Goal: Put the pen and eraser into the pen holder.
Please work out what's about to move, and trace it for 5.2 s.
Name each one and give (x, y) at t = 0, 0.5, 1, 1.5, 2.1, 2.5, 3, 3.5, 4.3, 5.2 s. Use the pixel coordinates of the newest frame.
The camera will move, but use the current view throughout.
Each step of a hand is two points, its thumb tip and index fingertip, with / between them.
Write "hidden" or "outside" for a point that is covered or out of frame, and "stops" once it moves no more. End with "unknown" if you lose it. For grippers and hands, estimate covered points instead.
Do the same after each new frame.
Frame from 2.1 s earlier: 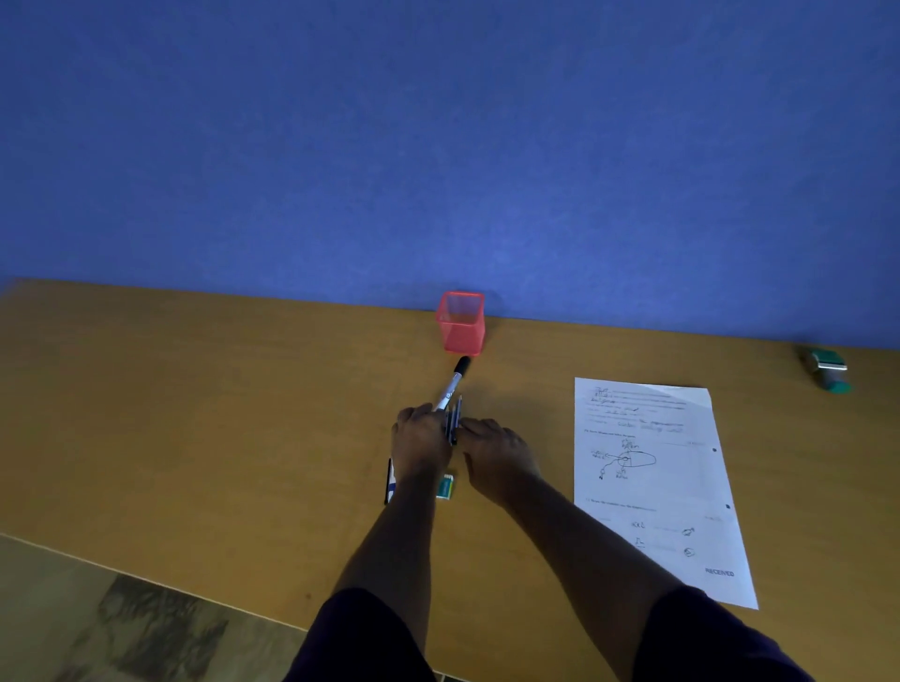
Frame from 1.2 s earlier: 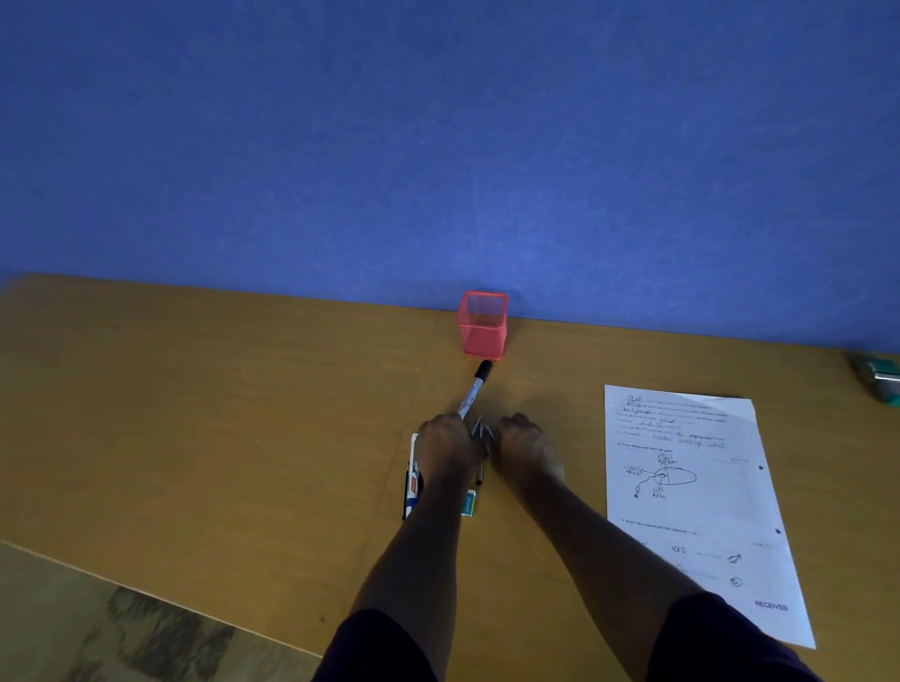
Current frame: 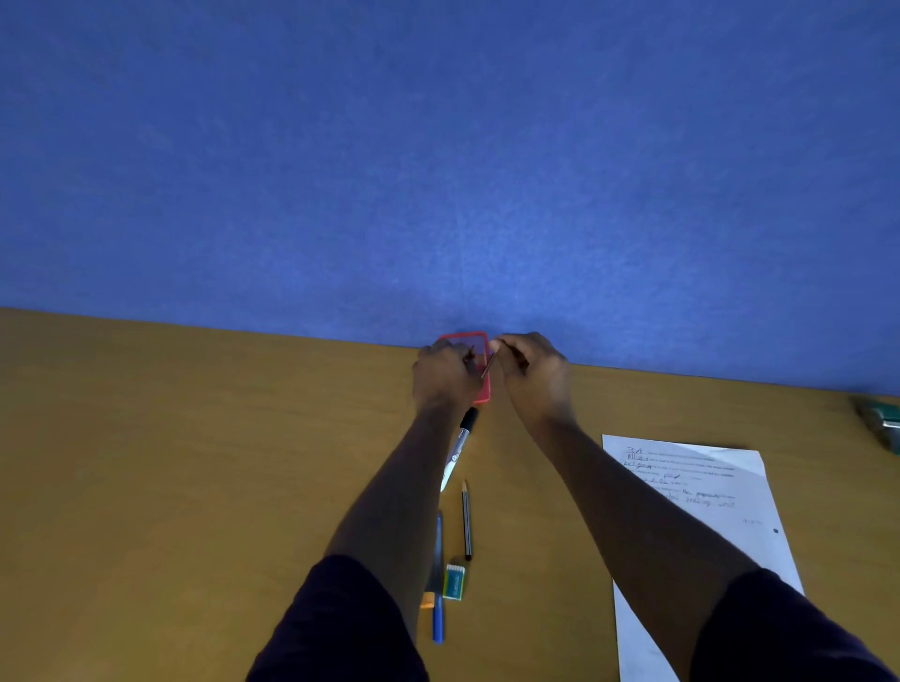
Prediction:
white marker with black cap: (458, 447) (458, 447) (458, 447) (458, 447) (458, 447) (458, 447) (460, 437) (462, 429) (462, 318) (477, 353)
black striped pencil: (467, 520) (467, 520) (467, 520) (467, 520) (490, 430) (506, 368) (486, 351) (491, 359) hidden hidden
left hand: (472, 354)/(466, 358) (477, 355)/(471, 365) (478, 357)/(478, 367) (466, 408)/(463, 411) (467, 497)/(464, 505) (475, 416)/(457, 362) (475, 422)/(464, 406) (463, 454)/(451, 424) (459, 333)/(459, 305) (453, 394)/(461, 375)
right hand: (500, 346)/(497, 346) (496, 347)/(493, 354) (496, 364)/(493, 374) (487, 455)/(494, 459) (477, 501)/(489, 496) (495, 381)/(506, 350) (490, 348)/(493, 348) (491, 356)/(492, 357) (470, 334)/(471, 315) (504, 347)/(508, 334)

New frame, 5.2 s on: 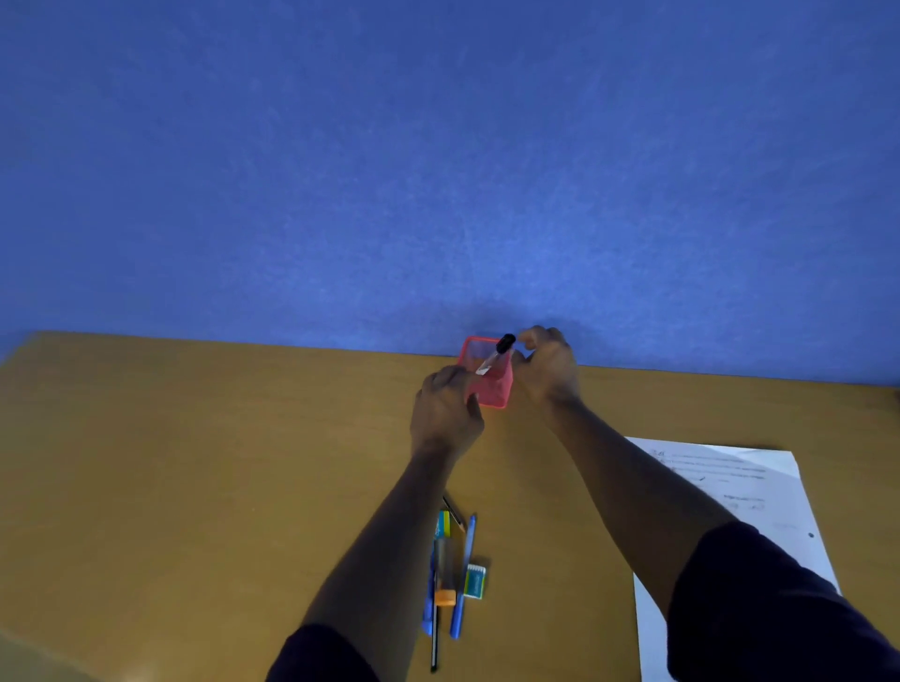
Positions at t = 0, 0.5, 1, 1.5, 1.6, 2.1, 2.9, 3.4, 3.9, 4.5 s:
blue ballpoint pen: (464, 577) (464, 577) (464, 577) (473, 566) (470, 563) (401, 505) (437, 534) (448, 428) (442, 327) (473, 320)
blue and white pen: (430, 591) (430, 591) (430, 591) (430, 591) (430, 591) (430, 591) (430, 532) (473, 419) (487, 332) (492, 354)
left hand: (470, 399)/(478, 380) (445, 500)/(435, 505) (466, 556)/(451, 560) (473, 554)/(463, 541) (483, 552)/(460, 536) (401, 518)/(400, 531) (452, 540)/(438, 550) (459, 424)/(451, 440) (442, 335)/(445, 323) (465, 334)/(468, 335)
right hand: (520, 352)/(523, 339) (477, 550)/(462, 538) (494, 551)/(470, 546) (482, 610)/(479, 564) (484, 609)/(483, 566) (456, 571)/(441, 532) (455, 548)/(463, 550) (471, 406)/(469, 406) (487, 325)/(484, 328) (505, 344)/(494, 331)

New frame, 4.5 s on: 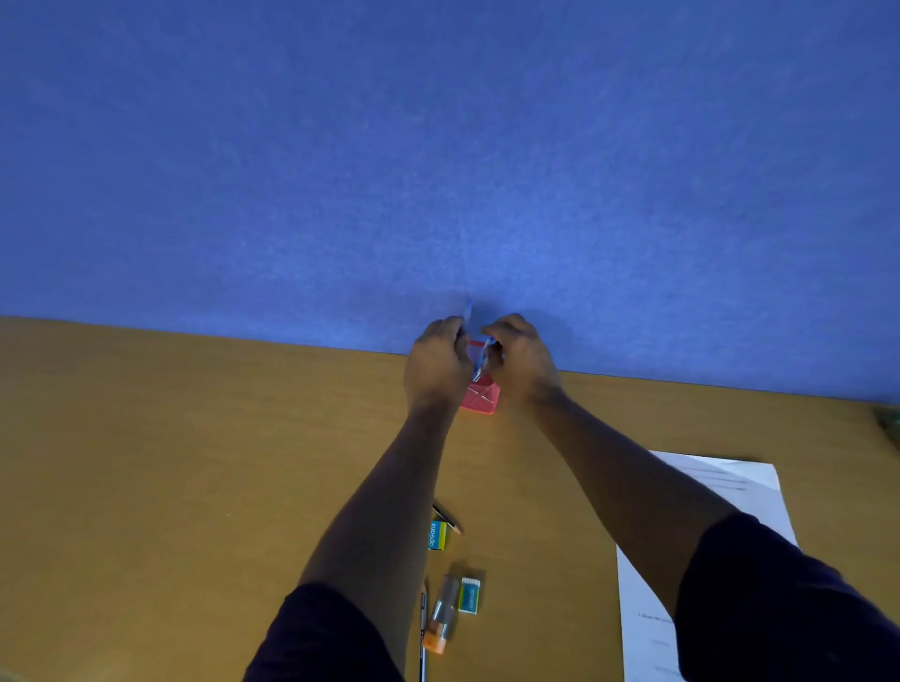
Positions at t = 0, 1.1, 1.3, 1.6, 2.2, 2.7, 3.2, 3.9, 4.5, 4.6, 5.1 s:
blue ballpoint pen: (465, 323) (465, 361) stops
short black pencil: (447, 519) (434, 517) (452, 515) (466, 524) (471, 524) (495, 431) (492, 357) hidden hidden hidden hidden
white marker with blue cap: outside outside outside outside (411, 627) (432, 483) (450, 361) (466, 343) (457, 346) (461, 350) (500, 347)
long striped pencil: (418, 553) (418, 553) (418, 553) (410, 560) (429, 518) (443, 420) (463, 347) (498, 336) (491, 368) hidden hidden
left hand: (457, 338)/(460, 339) (423, 522)/(394, 499) (422, 541)/(390, 518) (424, 534)/(399, 521) (434, 488)/(425, 498) (443, 415)/(446, 419) (450, 360)/(453, 359) (472, 345)/(469, 355) (459, 337)/(455, 324) (459, 342)/(457, 328) (498, 343)/(493, 353)
right hand: (497, 349)/(486, 335) (453, 553)/(421, 528) (454, 555)/(425, 532) (451, 549)/(429, 535) (485, 513)/(469, 498) (498, 430)/(493, 413) (501, 351)/(494, 358) (499, 332)/(500, 339) (493, 362)/(496, 364) stops

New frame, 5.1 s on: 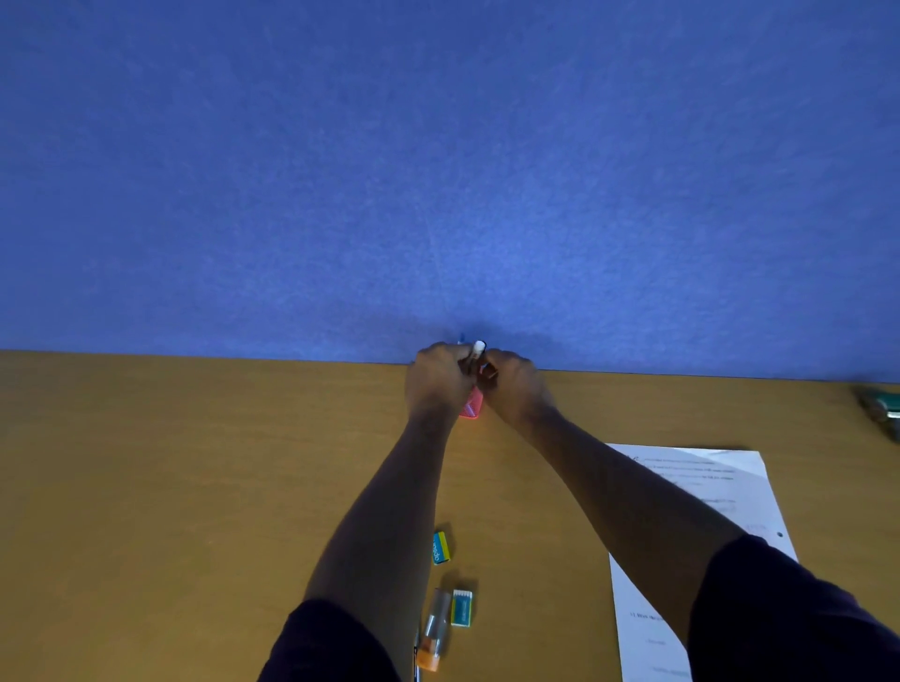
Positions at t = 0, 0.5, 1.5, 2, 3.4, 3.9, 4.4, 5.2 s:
white marker with blue cap: (477, 353) (431, 327) (435, 343) stops
short dark pencil: hidden hidden hidden hidden (374, 605) (389, 613) (405, 620) (403, 362)
thin black pen: (418, 654) (418, 654) (418, 654) (418, 654) (418, 654) (418, 654) (406, 635) (424, 367)
clear tube with orange cap: (435, 630) (435, 630) (435, 630) (435, 630) (424, 646) (426, 641) (430, 609) (494, 388)
red mesh pen holder: (471, 398) (462, 385) (464, 382) (457, 382) stops
left hand: (476, 349)/(472, 358) (431, 324)/(427, 323) (444, 368)/(458, 362) (444, 394)/(444, 382) (377, 624)/(364, 579) unknown
right hand: (479, 371)/(483, 366) (476, 375)/(474, 369) (482, 386)/(476, 366) (475, 404)/(464, 370) (444, 627)/(417, 620) (451, 629)/(418, 617) (443, 613)/(431, 596) (478, 397)/(488, 383)

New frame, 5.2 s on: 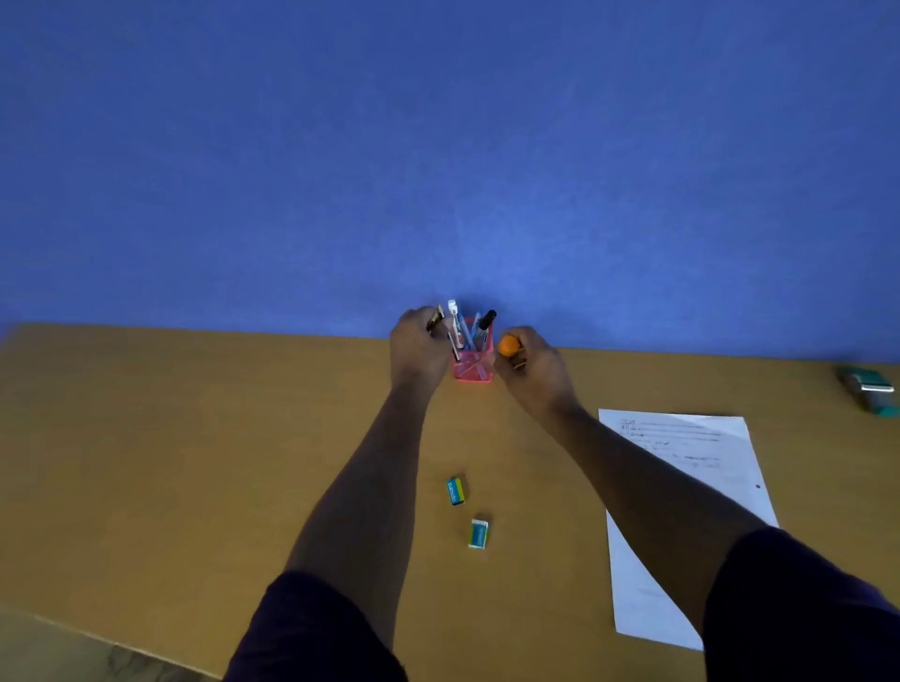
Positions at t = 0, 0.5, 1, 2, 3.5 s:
thin black pen: (449, 332) (467, 331) (459, 328) hidden hidden
clear tube with orange cap: (509, 347) (502, 323) (486, 332) (479, 337) (479, 337)
white eraser in green sleeve: (478, 533) (478, 533) (478, 533) (478, 533) (491, 322)
blue and yellow eraser: (456, 489) (456, 489) (456, 489) (456, 489) (453, 324)
left hand: (443, 322)/(437, 338) (465, 325)/(462, 329) (446, 322)/(451, 322) (468, 330)/(464, 337) (465, 327)/(448, 334)
right hand: (495, 356)/(504, 344) (498, 327)/(499, 306) (491, 330)/(488, 322) (484, 436)/(477, 427) (497, 328)/(487, 319)

